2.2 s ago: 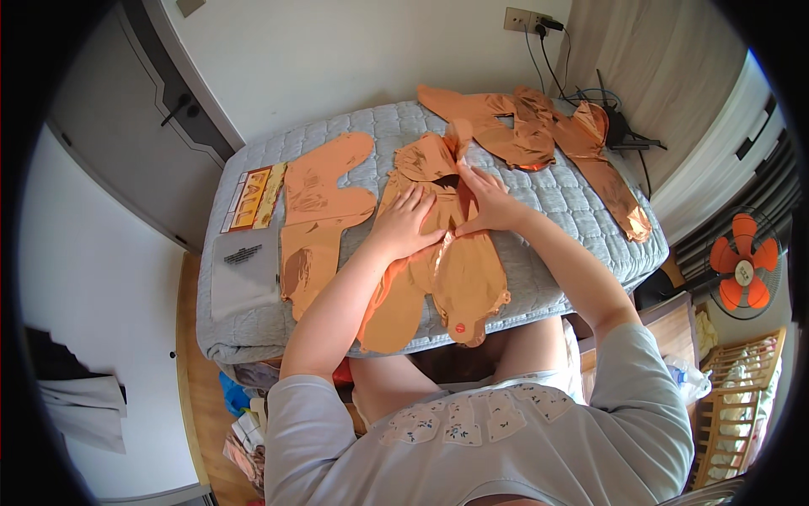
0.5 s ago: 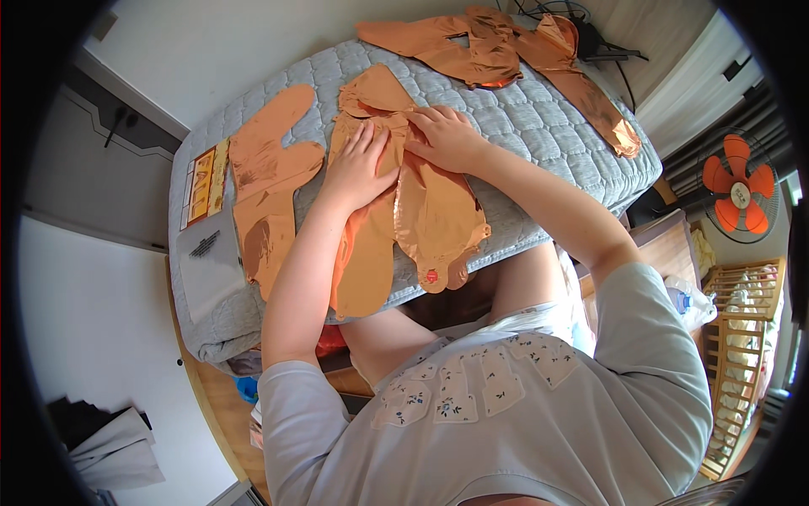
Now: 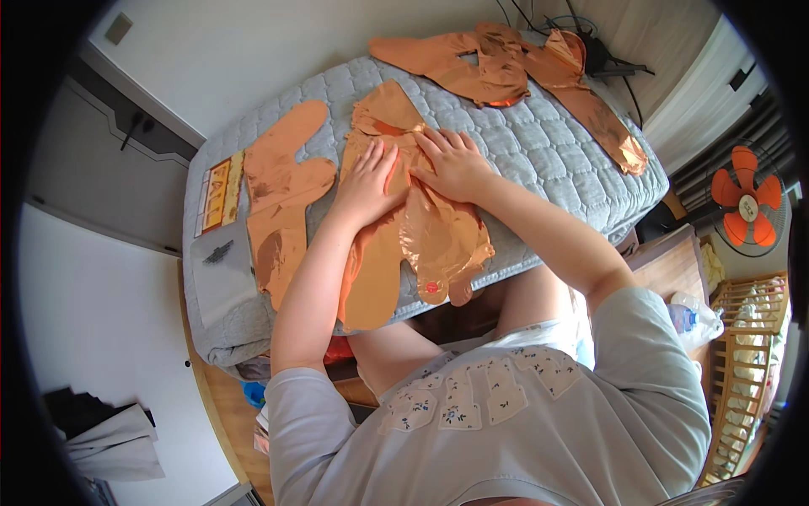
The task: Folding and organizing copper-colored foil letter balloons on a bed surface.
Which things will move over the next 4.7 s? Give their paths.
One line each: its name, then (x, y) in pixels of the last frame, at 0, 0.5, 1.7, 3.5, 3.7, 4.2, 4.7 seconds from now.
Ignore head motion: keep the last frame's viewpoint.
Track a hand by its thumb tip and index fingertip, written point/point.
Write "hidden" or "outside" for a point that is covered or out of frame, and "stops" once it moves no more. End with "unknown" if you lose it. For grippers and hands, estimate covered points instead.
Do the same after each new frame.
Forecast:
left hand: (406, 187)/(391, 144) (397, 122)/(395, 112) (417, 120)/(395, 93) (456, 235)/(468, 214) (464, 257)/(482, 218) (402, 281)/(416, 255) (401, 264)/(415, 253)

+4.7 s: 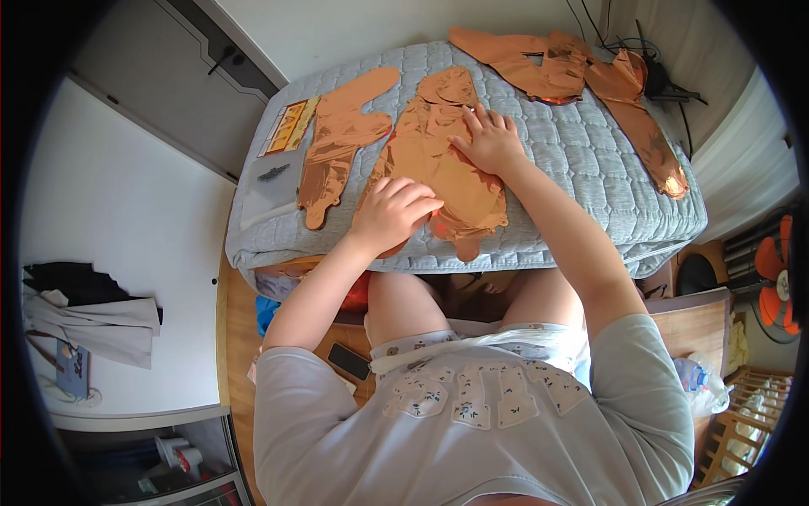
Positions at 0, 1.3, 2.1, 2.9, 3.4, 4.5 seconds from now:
left hand: (424, 214)/(439, 206) (462, 219)/(446, 177) (459, 219)/(439, 153) (459, 226)/(444, 154) (458, 234)/(445, 183) (395, 219)/(395, 216)

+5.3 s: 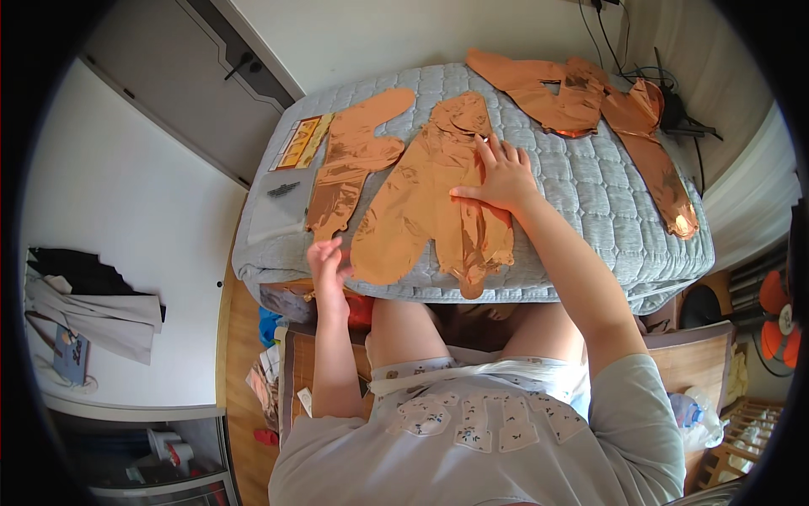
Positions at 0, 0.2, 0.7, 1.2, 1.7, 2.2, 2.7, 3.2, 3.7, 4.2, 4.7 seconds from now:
copper foil letter balloon with red valve sticker: (446, 190) (451, 192) (454, 192) (448, 191) (457, 190) (464, 190) (469, 187) stops
left hand: (337, 248)/(334, 236) (380, 217)/(373, 201) (455, 190)/(441, 158) (391, 201)/(366, 201) (417, 175)/(402, 181) (444, 163)/(449, 154) (443, 184)/(440, 144) (441, 188)/(436, 133) (439, 190)/(444, 132) (440, 187)/(446, 141) (454, 178)/(457, 148)
right hand: (454, 196)/(482, 137) (457, 193)/(484, 136) (459, 192)/(484, 135) (455, 194)/(482, 137) (454, 195)/(481, 136) (472, 187)/(477, 138) (481, 167)/(478, 139) stops

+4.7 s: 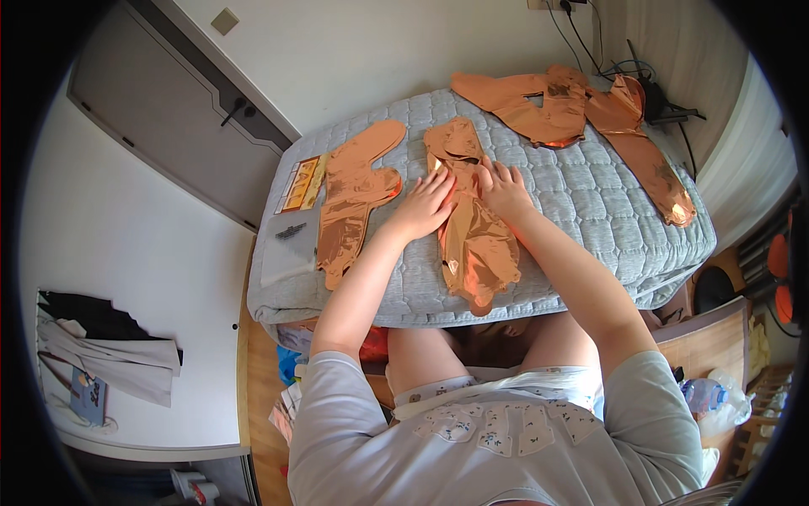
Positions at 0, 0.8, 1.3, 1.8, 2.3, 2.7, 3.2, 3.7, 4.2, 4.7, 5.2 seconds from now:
left hand: (452, 204)/(451, 174) (463, 210)/(453, 173) (470, 216)/(456, 174) (473, 217)/(461, 173) unknown
right hand: (481, 190)/(480, 164) (481, 189)/(478, 176) (482, 193)/(483, 185) (482, 256)/(473, 249) (477, 264)/(463, 250) (470, 278)/(451, 257) (473, 287)/(444, 259) (476, 292)/(445, 261) (474, 295)/(443, 262) unknown

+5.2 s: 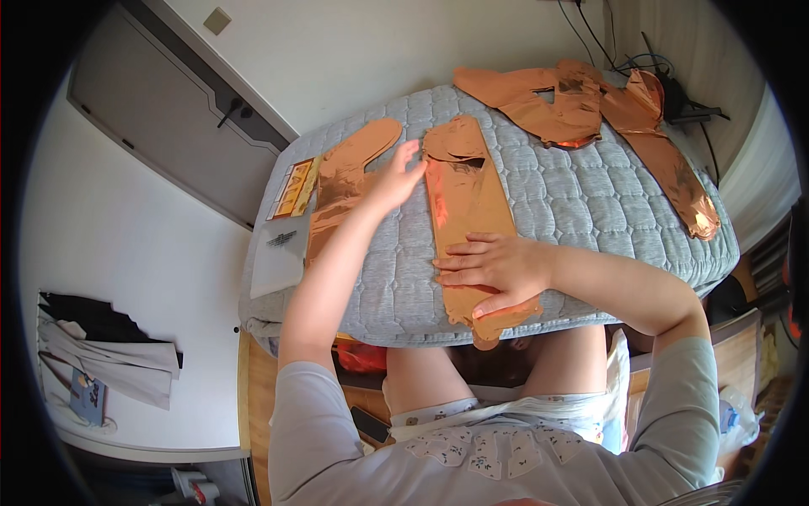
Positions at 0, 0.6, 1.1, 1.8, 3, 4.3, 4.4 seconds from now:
left hand: (434, 167)/(424, 144) (474, 230)/(480, 199) (485, 252)/(483, 196) unknown
right hand: (477, 317)/(443, 277) (485, 278)/(454, 254) (551, 270)/(528, 258) (499, 275)/(479, 262) (502, 282)/(493, 269) (514, 311)/(499, 285) (515, 315)/(502, 306)

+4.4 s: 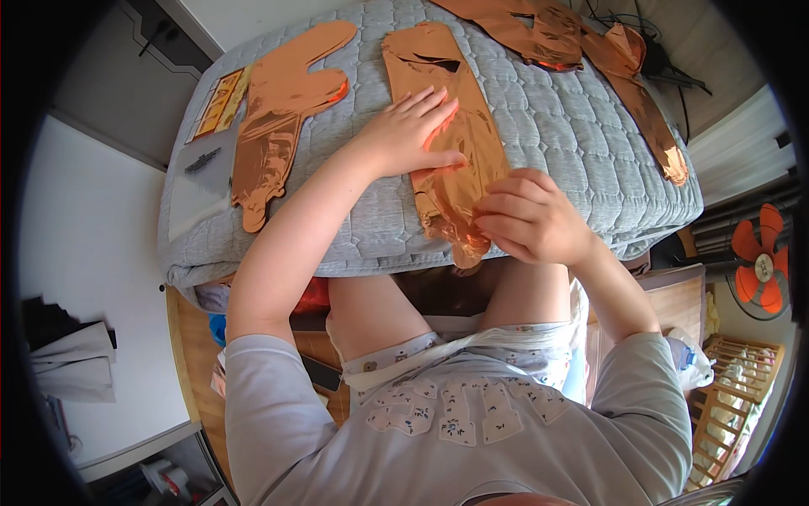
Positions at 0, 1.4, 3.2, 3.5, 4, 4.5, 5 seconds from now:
copper foil letter balloon with red valve sticker: (450, 137) (446, 139) (448, 164) stops
left hand: (457, 164)/(453, 99) (454, 167)/(448, 102) (448, 194)/(449, 118) (425, 231)/(443, 123) (423, 228)/(461, 197) stops
right hand: (494, 231)/(482, 220) (480, 209)/(466, 142) (500, 214)/(470, 192) (509, 219)/(472, 201) (507, 224)/(485, 196) (504, 223)/(483, 195) (498, 234)/(479, 218)

